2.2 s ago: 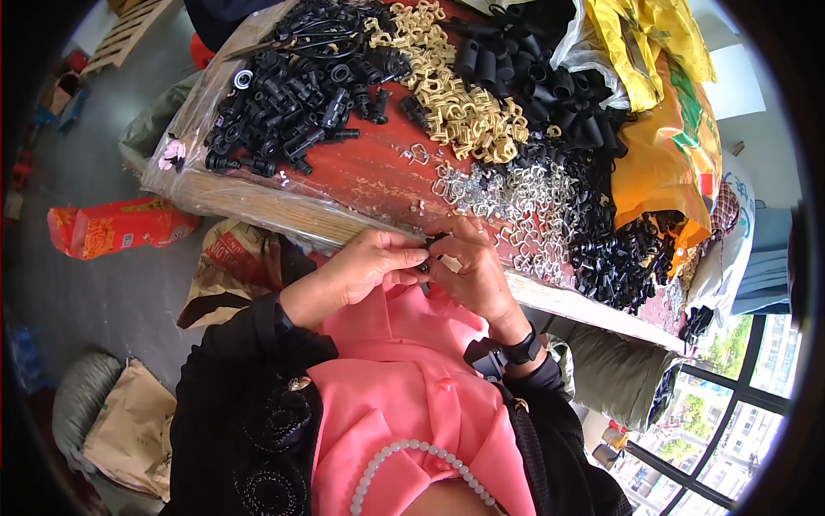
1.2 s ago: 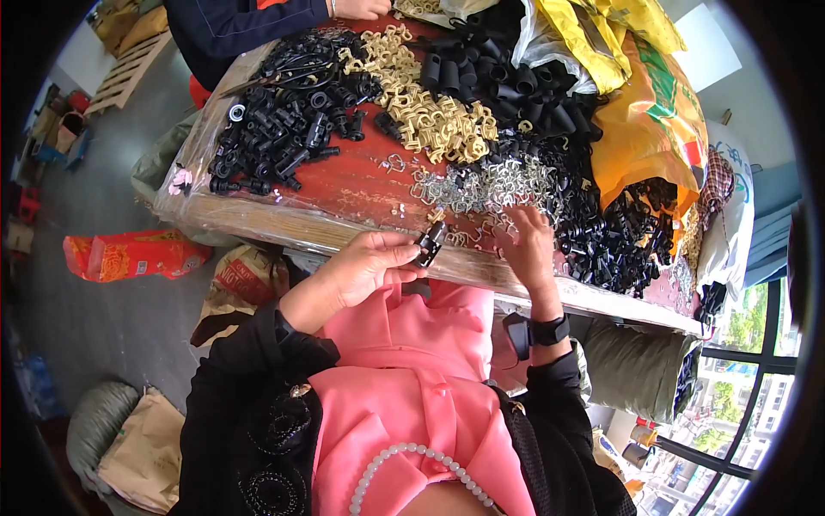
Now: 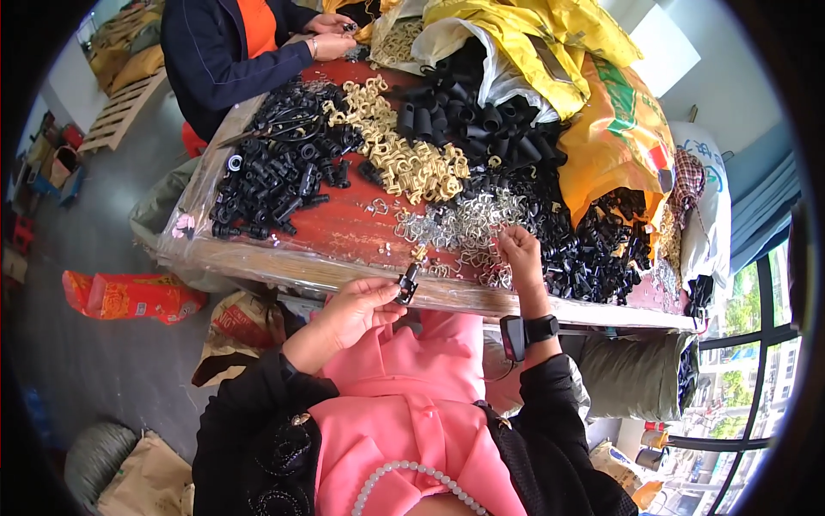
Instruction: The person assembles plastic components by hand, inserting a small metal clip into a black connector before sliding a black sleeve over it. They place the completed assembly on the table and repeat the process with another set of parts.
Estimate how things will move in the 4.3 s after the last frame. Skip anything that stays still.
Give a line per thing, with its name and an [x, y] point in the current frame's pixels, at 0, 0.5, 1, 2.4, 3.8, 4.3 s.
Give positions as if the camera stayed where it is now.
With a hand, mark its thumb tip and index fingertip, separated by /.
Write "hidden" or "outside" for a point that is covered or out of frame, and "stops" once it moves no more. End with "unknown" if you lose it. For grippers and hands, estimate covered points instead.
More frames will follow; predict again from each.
black plastic connector: [407, 285] [431, 266] [429, 268] [435, 283] [431, 288] [422, 269]
tan plastic ring clip: hidden hidden hidden hidden [431, 299] [422, 274]
left hand: [390, 287]/[402, 287] [411, 266]/[425, 262] [409, 269]/[427, 267] [424, 291]/[434, 285] [417, 292]/[431, 288] [411, 273]/[420, 272]
right hand: [502, 232]/[502, 241] [474, 249]/[472, 260] [437, 281]/[438, 275] [439, 299]/[443, 294] [440, 291]/[442, 292] [464, 220]/[466, 214]

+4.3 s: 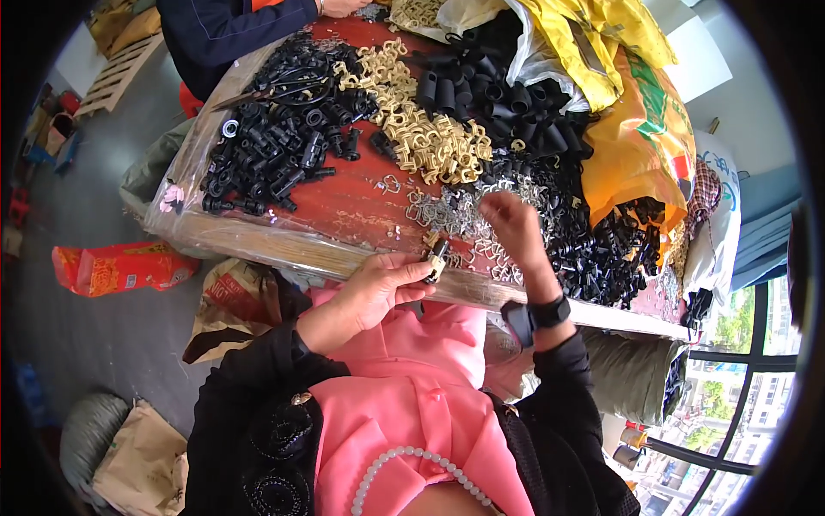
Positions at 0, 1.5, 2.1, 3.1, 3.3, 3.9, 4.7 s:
black plastic connector: [436, 261] [444, 260] [450, 273] [427, 243] [415, 234] [432, 271] hidden
black plastic sleeve: hidden hidden hidden hidden [505, 118] [472, 277] [441, 290]
left hand: [423, 265]/[433, 263] [434, 263]/[443, 258] [442, 284]/[450, 275] [411, 240]/[423, 246] [400, 231]/[413, 234] [428, 268]/[439, 257] [421, 268]/[431, 260]
right hand: [483, 208]/[487, 202] [450, 266]/[456, 252] [457, 280]/[462, 278] [508, 123]/[515, 107] [504, 127]/[513, 108] [466, 298]/[466, 253] [433, 326]/[422, 257]

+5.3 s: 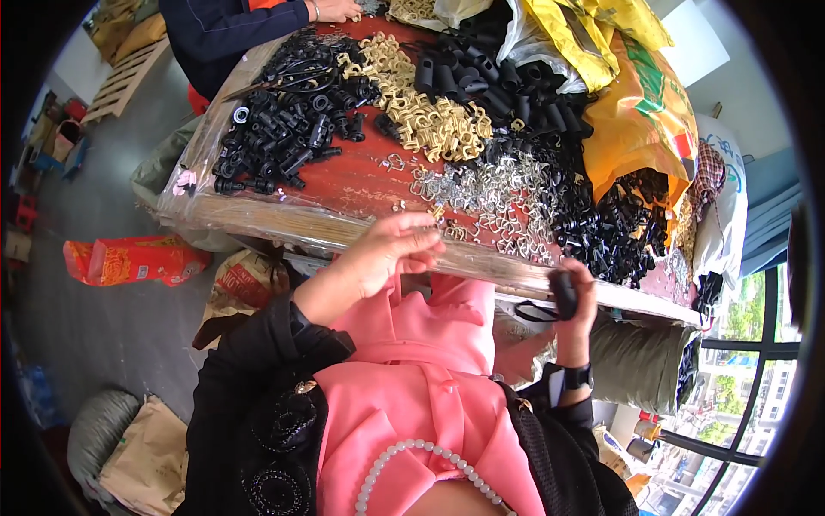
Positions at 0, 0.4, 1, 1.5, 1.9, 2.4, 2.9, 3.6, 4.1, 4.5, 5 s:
black plastic sleeve: [563, 294] [591, 400] [590, 342] [453, 295] [472, 307] hidden hidden hidden hidden hidden hidden
black plastic connector: [387, 126] [387, 126] [387, 126] [389, 127] [390, 127] [392, 128] [396, 150] [403, 202] [439, 215] [440, 231] [440, 225]
left hand: [433, 235]/[440, 228] [392, 186]/[399, 182] [397, 202]/[404, 198] [465, 210]/[486, 210] [488, 225]/[502, 211] [395, 139]/[397, 120] [388, 154]/[389, 138] [390, 193]/[405, 189] [422, 206]/[439, 208] [425, 226]/[440, 232] [424, 222]/[442, 225]
right hand: [592, 287]/[564, 267] [619, 390]/[599, 384] [632, 341]/[599, 316] [490, 285]/[434, 255] [509, 302]/[458, 269] [572, 372]/[575, 373] [502, 230]/[502, 227] [478, 219]/[480, 216] [450, 232]/[456, 228] [456, 250]/[462, 244] [451, 250]/[452, 233]

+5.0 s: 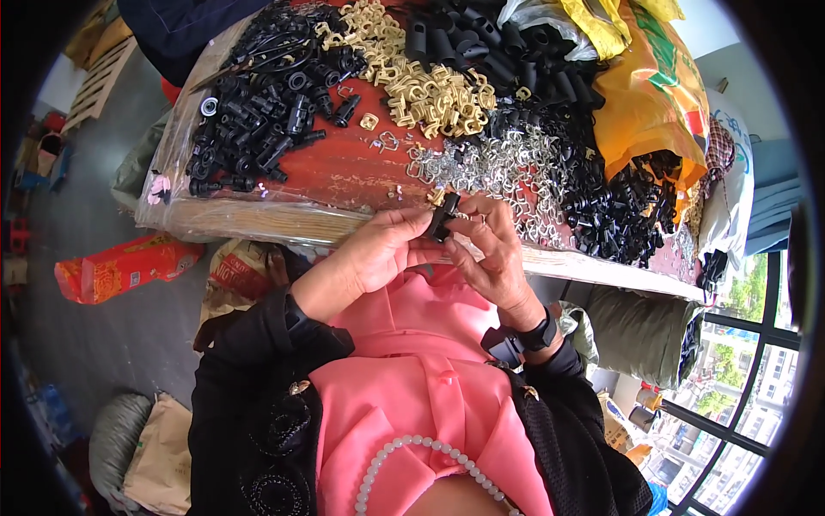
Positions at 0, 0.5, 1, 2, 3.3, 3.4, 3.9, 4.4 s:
black plastic connector: [443, 217] [451, 214] [449, 197] [461, 236] [455, 241] [454, 234] [456, 218] [453, 223]
small metal clip: [462, 217] [453, 212] [446, 208] hidden hidden hidden [449, 222] [448, 224]
left hand: [425, 212]/[445, 213] [431, 211]/[450, 211] [427, 196]/[447, 194] [451, 236]/[466, 219] [439, 241]/[451, 235] [437, 235]/[449, 232] [434, 224]/[442, 224] [429, 225]/[440, 223]
right hand: [456, 241]/[457, 224] [446, 254]/[454, 221] [462, 223]/[466, 207] [452, 234]/[451, 217] [457, 257]/[457, 246] [456, 249]/[457, 241] [540, 183]/[545, 178] [540, 193]/[535, 193]

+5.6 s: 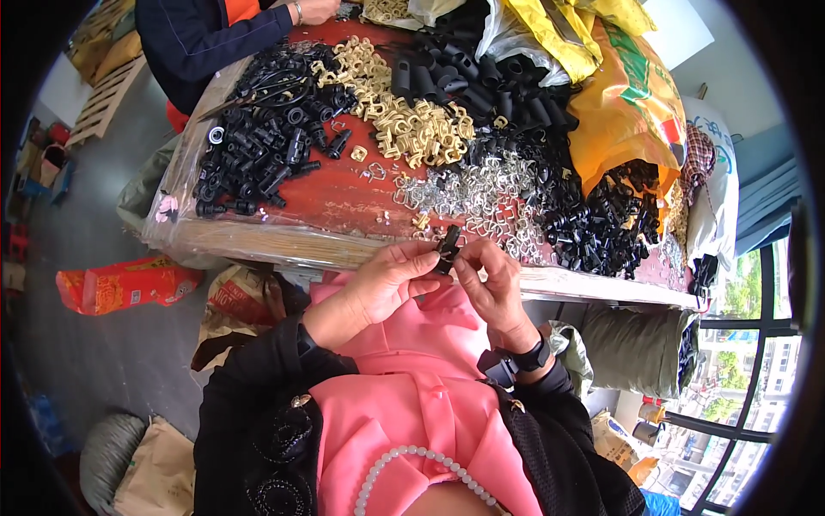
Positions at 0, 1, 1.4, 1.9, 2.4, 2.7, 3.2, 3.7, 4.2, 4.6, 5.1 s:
black plastic connector: [446, 250] [432, 251] [411, 227] [438, 240] [427, 212] [405, 217] [376, 239] [342, 256] [330, 258] [342, 248] [363, 232]
tan plastic ring clip: hidden hidden [447, 164] [449, 258] hidden hidden hidden hidden hidden hidden hidden
left hand: [426, 251]/[440, 245] [418, 257]/[430, 257] [399, 234]/[408, 235] [424, 248]/[435, 245] [416, 225]/[425, 226] [395, 226]/[400, 225] [365, 251]/[374, 246] [333, 265]/[342, 262] [326, 267]/[333, 263] [333, 259]/[339, 256] [353, 246]/[362, 235]
right hand: [459, 263]/[466, 262] [455, 249]/[462, 241] [449, 168]/[460, 156] [460, 232]/[438, 258] [452, 241]/[434, 253] [453, 314]/[438, 310] [416, 297]/[413, 261] [410, 270]/[412, 251] [414, 301]/[411, 287] [453, 324]/[440, 309] [514, 211]/[514, 200]

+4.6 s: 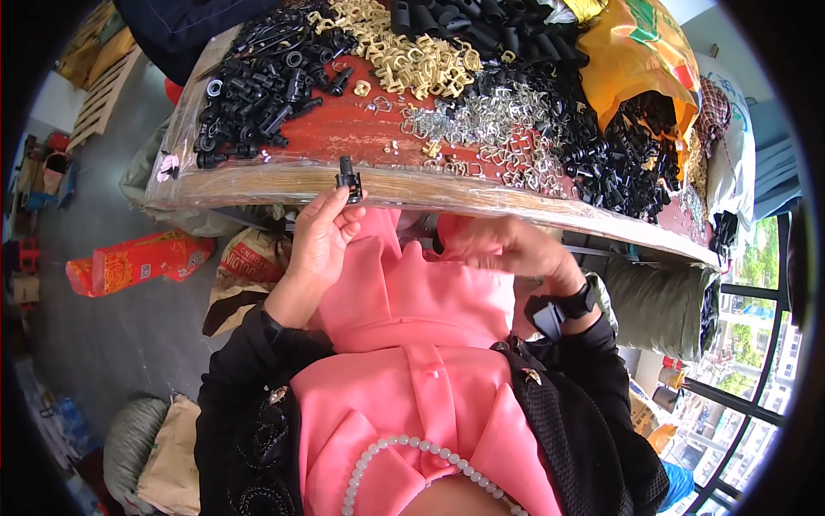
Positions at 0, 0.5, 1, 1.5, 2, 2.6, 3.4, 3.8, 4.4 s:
black plastic connector: [348, 181] [369, 161] [391, 155] [428, 163] [436, 157] [452, 180] [409, 160] [403, 155] [419, 152]
tan plastic ring clip: [432, 150] [432, 150] [431, 150] [440, 180] hidden hidden [409, 163] [403, 160] [421, 159]
left hand: [339, 192]/[346, 190] [358, 176]/[368, 165] [383, 167]/[391, 157] [409, 172]/[420, 162] [424, 166]/[433, 158] [443, 187]/[452, 183] [401, 167]/[411, 165] [395, 166]/[406, 162] [412, 162]/[421, 159]
right hand: [472, 258]/[457, 242] [529, 145]/[528, 135] [440, 164]/[436, 154] [446, 160]/[436, 161] [466, 155]/[470, 151] [456, 176]/[462, 160] [466, 113]/[471, 101] [464, 112]/[468, 103] [468, 136]/[455, 128]

